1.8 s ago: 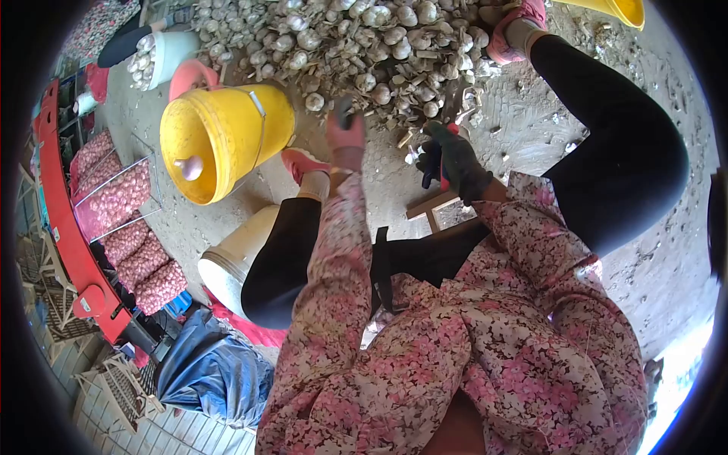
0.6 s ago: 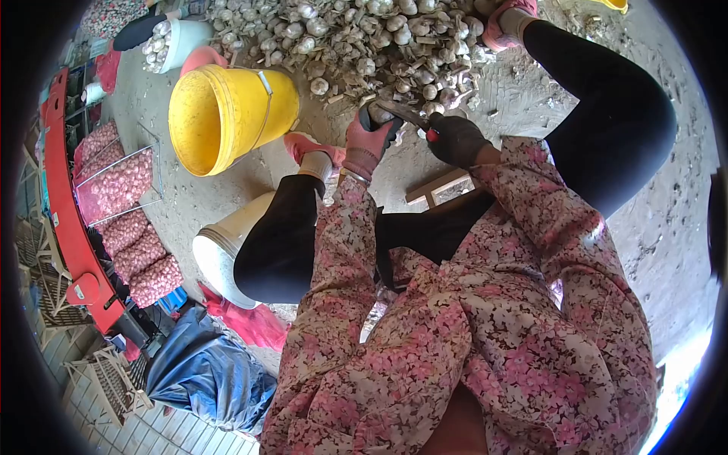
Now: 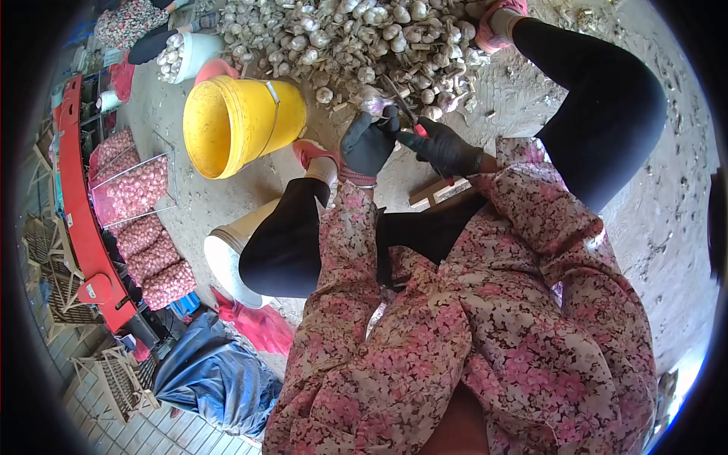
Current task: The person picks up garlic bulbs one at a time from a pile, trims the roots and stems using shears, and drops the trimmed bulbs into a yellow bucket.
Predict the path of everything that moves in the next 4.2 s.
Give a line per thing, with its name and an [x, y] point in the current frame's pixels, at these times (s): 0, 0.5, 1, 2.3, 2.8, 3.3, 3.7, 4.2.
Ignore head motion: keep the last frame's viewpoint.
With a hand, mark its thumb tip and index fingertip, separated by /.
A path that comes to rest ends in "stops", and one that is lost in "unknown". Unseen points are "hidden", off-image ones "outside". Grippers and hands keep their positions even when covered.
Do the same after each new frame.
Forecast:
red and blue handled shears: [413, 121] [428, 100] [427, 90] [406, 131] [419, 110] [408, 106] [397, 99] [411, 122]
garlic bulb: [371, 102] [221, 124] hidden hidden hidden hidden hidden hidden
garlic bulb: hidden hidden [359, 72] [367, 120] [324, 119] hidden hidden hidden
garlic bulb: [324, 96] [324, 96] [324, 96] [324, 96] [324, 96] [326, 95] [356, 87] [371, 109]
left hand: [362, 113]/[370, 96] [308, 90]/[308, 86] [366, 76]/[352, 68] [345, 107]/[364, 110] [305, 117]/[323, 111] [336, 96]/[314, 95] [363, 93]/[350, 85] [386, 122]/[369, 102]
right hand: [401, 136]/[411, 136] [411, 105]/[415, 118] [412, 95]/[415, 102] [403, 143]/[408, 115] [405, 110]/[400, 124] [398, 121]/[406, 118] [404, 112]/[409, 80] [417, 140]/[420, 106]

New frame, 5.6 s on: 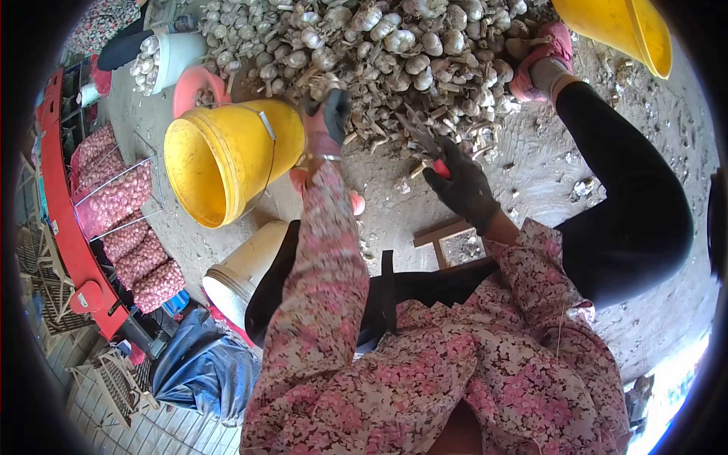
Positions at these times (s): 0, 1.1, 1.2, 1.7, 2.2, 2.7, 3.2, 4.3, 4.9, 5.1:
red and blue handled shears: [436, 157] [453, 193] [452, 198] [482, 163] [473, 145] [463, 193] [434, 211] [439, 199] [464, 174] [450, 156]
garlic bulb: [324, 89] [379, 164] [403, 165] [389, 103] [395, 41] [424, 185] [407, 212] hidden [209, 222] hidden
garlic bulb: hidden hidden hidden hidden [376, 16] [421, 150] [403, 181] [400, 198] [194, 217] hidden
left hand: [335, 95]/[334, 91] [374, 167]/[384, 152] [392, 168]/[405, 154] [382, 78]/[384, 75] [397, 43]/[389, 33] [415, 160]/[420, 147] [401, 195]/[409, 176] [419, 210]/[405, 187] [200, 236]/[199, 192] [264, 110]/[269, 94]
right hand: [430, 172]/[442, 146] [440, 211]/[448, 198] [438, 218]/[446, 200] [460, 166]/[455, 172] [456, 152]/[455, 156] [449, 211]/[454, 195] [422, 231]/[429, 204] [448, 212]/[452, 192] [478, 164]/[448, 181] [446, 168]/[428, 173]

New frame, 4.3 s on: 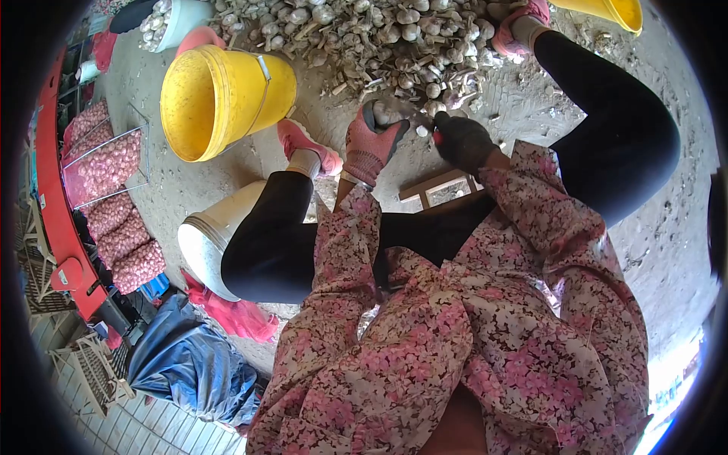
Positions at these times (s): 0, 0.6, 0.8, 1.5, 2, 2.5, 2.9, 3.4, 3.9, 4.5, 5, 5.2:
red and blue handled shears: [425, 124] [447, 67] [434, 63] [415, 66] [415, 119] [420, 123] [443, 108] [427, 120] [474, 69] [491, 67] [500, 77] [487, 90]
garlic bulb: [387, 111] [184, 99] hidden hidden hidden hidden hidden hidden hidden hidden hidden hidden
garlic bulb: hidden hidden hidden [350, 40] [376, 101] [384, 102] [366, 91] [378, 98] [173, 96] hidden hidden hidden
left hand: [405, 124]/[392, 102] [185, 117]/[196, 78] [267, 32]/[273, 24] [365, 49]/[345, 34] [395, 111]/[363, 82] [400, 115]/[372, 88] [379, 110]/[380, 86] [372, 112]/[378, 92] [192, 94]/[189, 87] [240, 94]/[229, 97] [440, 103]/[432, 107] [426, 79]/[431, 78]
right hand: [435, 136]/[438, 118] [459, 58]/[432, 74] [430, 70]/[414, 81] [419, 87]/[436, 53] [419, 148]/[430, 109] [427, 136]/[427, 125] [425, 126]/[430, 130] [413, 139]/[419, 137] [457, 82]/[464, 90] [473, 69]/[467, 79] [484, 82]/[479, 87] [472, 99]/[478, 95]

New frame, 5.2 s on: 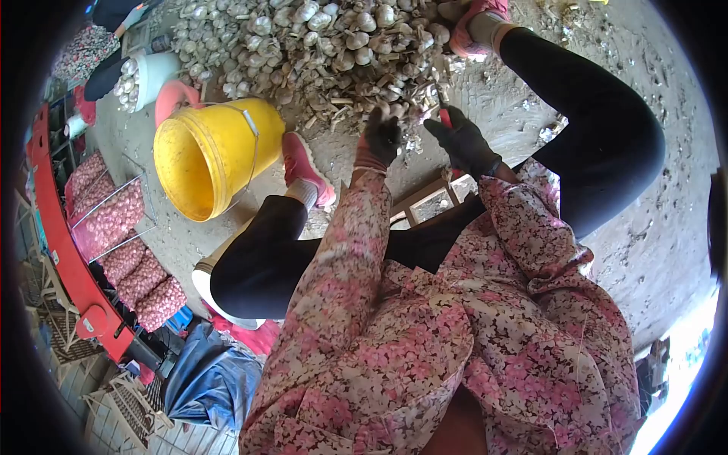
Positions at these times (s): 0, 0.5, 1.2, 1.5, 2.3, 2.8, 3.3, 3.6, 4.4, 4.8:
red and blue handled shears: [442, 108] [431, 121] [410, 146] [441, 108] [452, 104] [406, 137] [395, 143] [397, 138] [401, 151] [425, 120]
garlic bulb: [383, 111] [336, 117] [363, 136] [354, 145] hidden hidden hidden hidden hidden hidden
garlic bulb: hidden hidden hidden hidden [407, 123] [372, 145] [371, 157] [355, 154] [349, 167] [345, 174]
garlic bulb: hidden hidden hidden hidden [399, 100] [360, 112] [360, 122] [339, 121] [360, 137] [327, 138]
left hand: [382, 107]/[388, 103] [341, 129]/[346, 115] [376, 148]/[362, 127] [346, 135]/[365, 128] [394, 98]/[402, 105] [365, 129]/[371, 109] [361, 135]/[355, 109] [341, 136]/[333, 117] [367, 154]/[355, 130] [326, 152]/[325, 134]
right hand: [427, 124]/[436, 113] [409, 140]/[411, 138] [414, 156]/[419, 142] [424, 118]/[426, 127] [436, 119]/[449, 111] [400, 158]/[408, 139] [381, 163]/[388, 160] [392, 155]/[398, 127] [408, 160]/[406, 135] [415, 135]/[424, 139]

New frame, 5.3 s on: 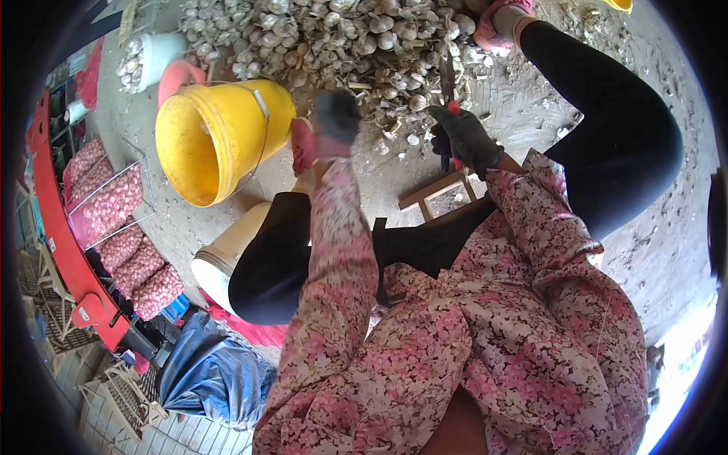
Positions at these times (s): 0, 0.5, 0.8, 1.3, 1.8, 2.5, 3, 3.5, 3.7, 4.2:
red and blue handled shears: [450, 98] [440, 112] [414, 129] [419, 127] [425, 139] [454, 106] [451, 97] [423, 113] [409, 126] [407, 141]
garlic bulb: hidden [374, 92] [372, 106] [366, 113] [379, 124] [281, 122] hidden hidden hidden hidden
garlic bulb: hidden hidden hidden hidden hidden hidden hidden [354, 88] [348, 106] [359, 117]
left hand: [316, 100]/[326, 97] [377, 89]/[379, 89] [366, 109]/[374, 106] [377, 122]/[364, 105] [398, 130]/[372, 111] [286, 129]/[283, 116] [383, 75]/[381, 74] [362, 103]/[359, 95] [366, 122]/[356, 103] [378, 135]/[363, 110]
right hand: [431, 107]/[434, 119] [424, 122]/[433, 126] [403, 147]/[412, 144] [416, 144]/[428, 115] [431, 150]/[436, 127] [435, 115]/[440, 127] [431, 101]/[430, 111] [416, 131]/[428, 114] [411, 144]/[416, 107] [410, 164]/[411, 123]

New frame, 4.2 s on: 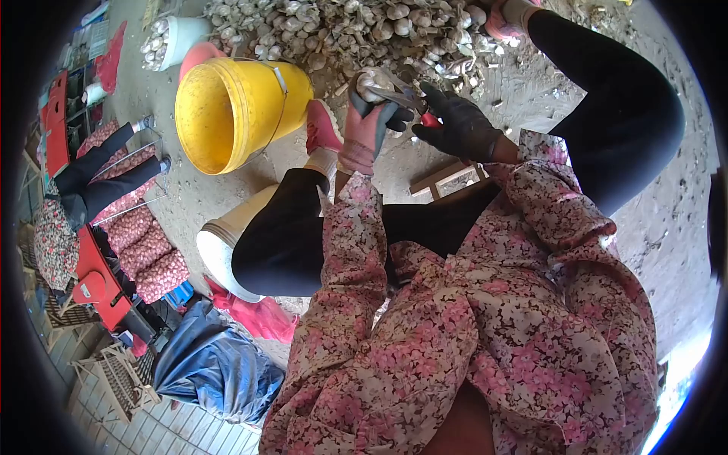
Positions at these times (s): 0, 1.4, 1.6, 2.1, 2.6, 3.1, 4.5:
red and blue handled shears: [419, 108] [475, 63] [467, 69] [431, 100] [429, 117] [443, 107] [428, 105]
garlic bulb: hidden hidden hidden [382, 89] [384, 101] [366, 87] [388, 113]
left hand: [391, 101]/[377, 80] [426, 85]/[419, 80] [409, 91]/[400, 80] [397, 99]/[382, 83] [403, 114]/[388, 96] [356, 87]/[369, 78] [353, 85]/[385, 80]
right hand: [421, 130]/[423, 92] [456, 65]/[456, 72] [449, 77]/[453, 77] [437, 113]/[437, 79] [435, 132]/[436, 102] [433, 119]/[440, 115] [424, 116]/[433, 108]

